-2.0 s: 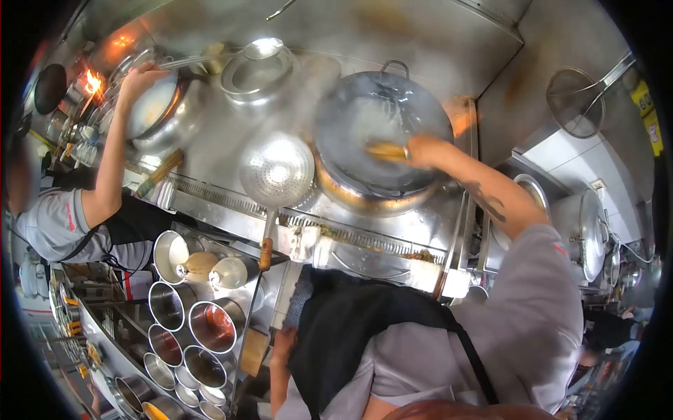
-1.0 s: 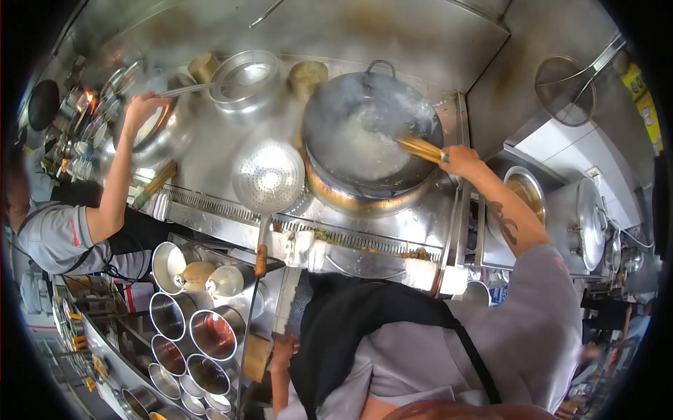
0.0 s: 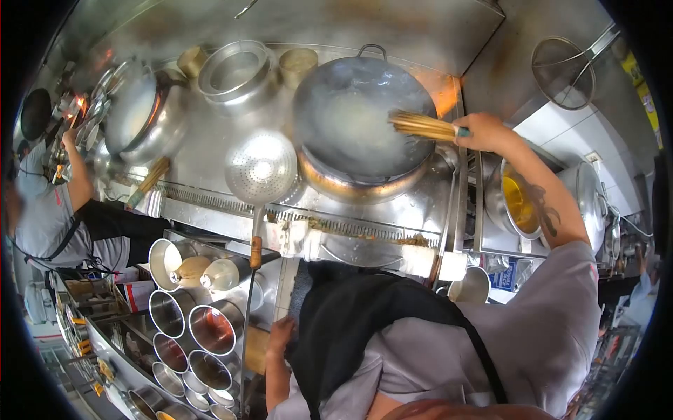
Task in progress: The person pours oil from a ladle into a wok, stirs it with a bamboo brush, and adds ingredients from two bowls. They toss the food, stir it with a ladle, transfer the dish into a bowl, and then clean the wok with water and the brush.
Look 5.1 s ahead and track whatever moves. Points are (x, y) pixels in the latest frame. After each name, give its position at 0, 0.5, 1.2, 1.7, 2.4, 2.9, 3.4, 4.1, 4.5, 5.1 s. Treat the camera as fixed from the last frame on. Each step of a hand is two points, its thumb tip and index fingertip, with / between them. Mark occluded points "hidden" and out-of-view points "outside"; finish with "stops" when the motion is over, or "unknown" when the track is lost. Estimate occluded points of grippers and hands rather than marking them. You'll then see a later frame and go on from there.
black wok: (365, 120) (365, 120) (365, 120) (365, 120) (365, 121) (364, 135) (378, 134) (405, 128) (369, 128) (369, 121)
bamboo wok brush: (431, 128) (357, 106) (464, 107) (440, 226) (432, 235) (469, 205) (379, 184) (441, 130) (463, 176) (490, 18)
white folded cloth: (293, 238) (293, 238) (293, 232) (295, 230) (348, 177) (316, 196) (326, 195) (368, 165) (296, 160) (350, 181)
left hand: (292, 321)/(294, 321) (298, 316)/(296, 306) (297, 247)/(279, 225) (300, 227)/(308, 222) (359, 173)/(361, 173) (340, 200)/(338, 197) (359, 206)/(349, 194) (407, 190)/(385, 157) (329, 168)/(315, 153) (366, 172)/(362, 169)
right hand: (458, 145)/(458, 133) (362, 119)/(365, 116) (480, 127)/(485, 124) (446, 236)/(436, 242) (438, 246)/(429, 251) (477, 229)/(465, 231) (386, 203)/(377, 202) (441, 158)/(432, 155) (461, 203)/(470, 186) (486, 21)/(482, 18)

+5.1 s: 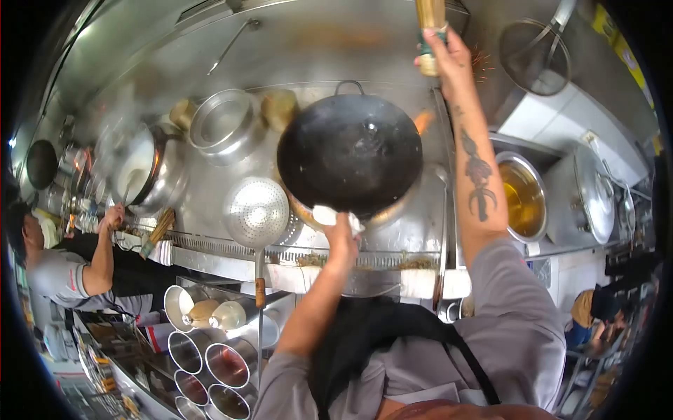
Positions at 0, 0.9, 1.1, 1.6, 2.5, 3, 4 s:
bamboo wok brush: (431, 26) (328, 176) (396, 81) (395, 89) (406, 101) (394, 112) (333, 161)
white folded cloth: (335, 218) (327, 228) (307, 257) (280, 304) (280, 284) (289, 275) (289, 272)
left hand: (346, 210)/(342, 206) (324, 216)/(334, 221) (311, 248)/(316, 250) (283, 299)/(286, 298) (285, 289)/(276, 279) (292, 285)/(271, 270) (296, 288)/(269, 272)
right hand: (426, 31)/(424, 28) (350, 189)/(350, 178) (389, 100)/(396, 102) (391, 105)/(399, 106) (408, 117)/(416, 111) (406, 129)/(415, 127) (356, 175)/(362, 162)

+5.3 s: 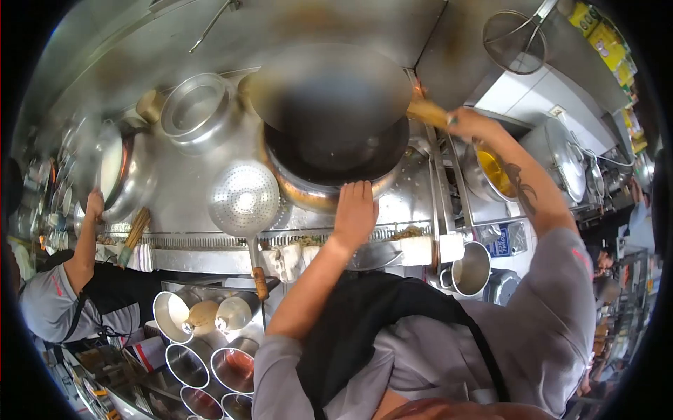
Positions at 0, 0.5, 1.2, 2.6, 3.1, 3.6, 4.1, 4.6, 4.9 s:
bamboo wok brush: (431, 113) (424, 191) hidden (409, 208) stops
long metal ladle with wooden handle: (433, 199) (433, 199) hidden (453, 205) hidden hidden hidden hidden (435, 202)
left hand: (375, 203)/(367, 183) (368, 188)/(364, 192) (409, 277)/(395, 263) (402, 278)/(396, 262) (320, 416)/(313, 416) outside outside outside outside
right hand: (448, 130)/(452, 127) (430, 207)/(430, 206) (416, 209)/(416, 205) (455, 237)/(457, 225) (424, 232)/(424, 217) (381, 274)/(376, 261) (391, 266)/(387, 258) (431, 234)/(428, 228) (435, 235)/(439, 220)

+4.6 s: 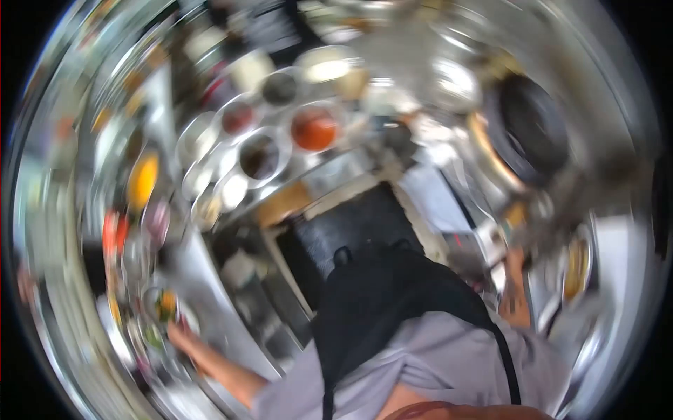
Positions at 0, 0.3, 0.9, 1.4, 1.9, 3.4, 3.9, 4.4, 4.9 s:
black wok: (529, 128) (529, 128) (529, 128) (529, 128) (530, 131) (471, 361) (409, 400) (401, 384) (412, 372)
white folded cloth: (429, 132) (429, 132) (429, 132) (452, 128) (508, 139) (462, 309) (436, 358) (433, 354) (433, 342)
long metal ladle with wooden handle: hidden (520, 240) (530, 227) stops
small steel bowl for chopped herbs and garlic: (162, 307) (225, 168) (541, 198) (542, 207) (530, 232) (476, 400) outside (240, 390) (218, 405)
left hand: (172, 318)/(173, 314) (215, 206)/(213, 204) (498, 176)/(493, 163) (458, 132)/(459, 128) (516, 128)/(518, 137) (462, 319)/(452, 326) (432, 365)/(425, 366) (430, 362)/(426, 361) (432, 351)/(425, 351)
right hand: (505, 248)/(507, 244) (507, 252)/(517, 249) (532, 219)/(526, 218) (534, 223)/(528, 225) (520, 248)/(512, 246) (452, 417)/outside outside (238, 390)/(247, 382) (211, 363)/(217, 364)

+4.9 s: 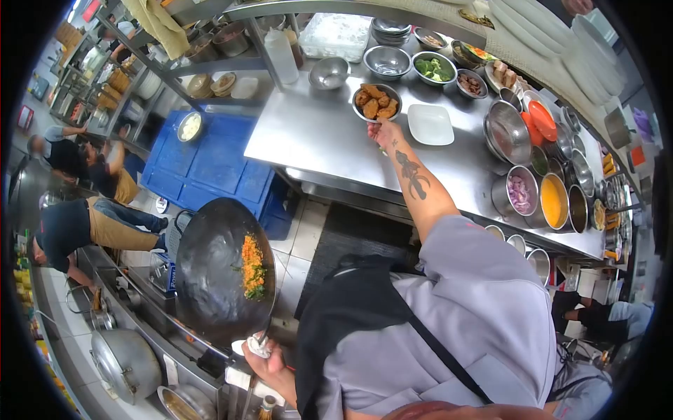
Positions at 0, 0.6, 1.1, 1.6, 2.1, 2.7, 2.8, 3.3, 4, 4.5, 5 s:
black wok: (225, 273) (228, 274) (223, 270) (217, 268) (198, 361) outside stops
white folded cloth: (253, 345) (255, 347) (249, 345) (250, 353) outside outside outside outside outside outside outside
long metal ladle with wooden handle: (244, 408) (244, 408) (244, 408) (244, 408) (244, 408) (244, 408) (244, 408) (240, 399) outside outside outside
small steel bowl for fried chicken: (376, 103) (374, 104) (232, 211) (260, 129) (380, 108) hidden hidden hidden hidden hidden hidden
fried chicken pieces: (375, 102) (374, 103) (239, 206) (223, 288) (197, 374) outside outside outside outside outside outside
left hand: (246, 338)/(251, 336) (249, 338)/(255, 336) (251, 335)/(256, 334) (252, 340)/(257, 336) (269, 417)/(269, 410) outside outside outside outside outside outside
right hand: (378, 117)/(372, 120) (379, 118)/(374, 120) (265, 190)/(270, 192) (292, 130)/(290, 134) (275, 165)/(275, 173) (232, 357)/(227, 361) (237, 383)/(232, 384) (250, 402)/(246, 400) outside outside outside

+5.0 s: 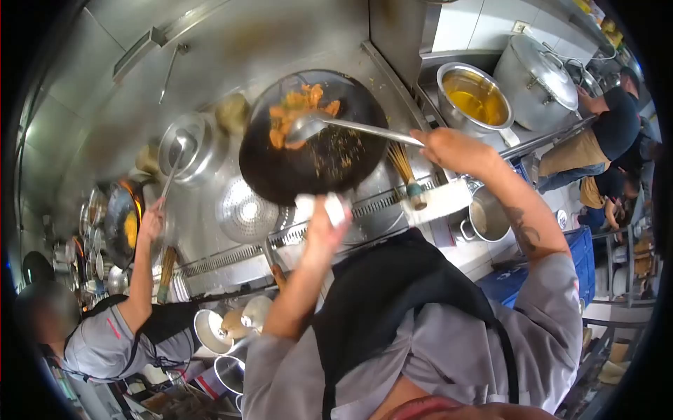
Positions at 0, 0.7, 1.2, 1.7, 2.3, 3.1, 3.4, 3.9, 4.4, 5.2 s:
black wok: (313, 139) (313, 133) (319, 147) (315, 137) (313, 131) (314, 119) (326, 138) (398, 148) (540, 267) (539, 356)
white folded cloth: (324, 208) (309, 190) (326, 226) (321, 213) (312, 202) (300, 185) (305, 213) (338, 241) (462, 300) (522, 318)
long metal ladle with wooden handle: (368, 129) (365, 147) (365, 136) (363, 138) (358, 140) (353, 151) (375, 186) (471, 226) (543, 364) outside
fried chicken pieces: (301, 110) (309, 124) (299, 111) (301, 115) (304, 112) (301, 94) (323, 143) (417, 125) (561, 289) outside
left hand: (323, 194)/(329, 192) (321, 183)/(324, 184) (330, 213)/(337, 213) (320, 200)/(328, 199) (317, 192)/(322, 191) (310, 179)/(315, 180) (313, 203)/(316, 207) (350, 238)/(357, 241) (469, 300)/(470, 306) (523, 322)/(520, 325)
right hand: (426, 155)/(416, 136) (424, 163)/(414, 151) (415, 156)/(411, 144) (402, 155)/(397, 144) (403, 157)/(400, 147) (364, 181)/(368, 181) (398, 193)/(386, 200) (486, 251)/(471, 239) (532, 373)/(529, 362) outside

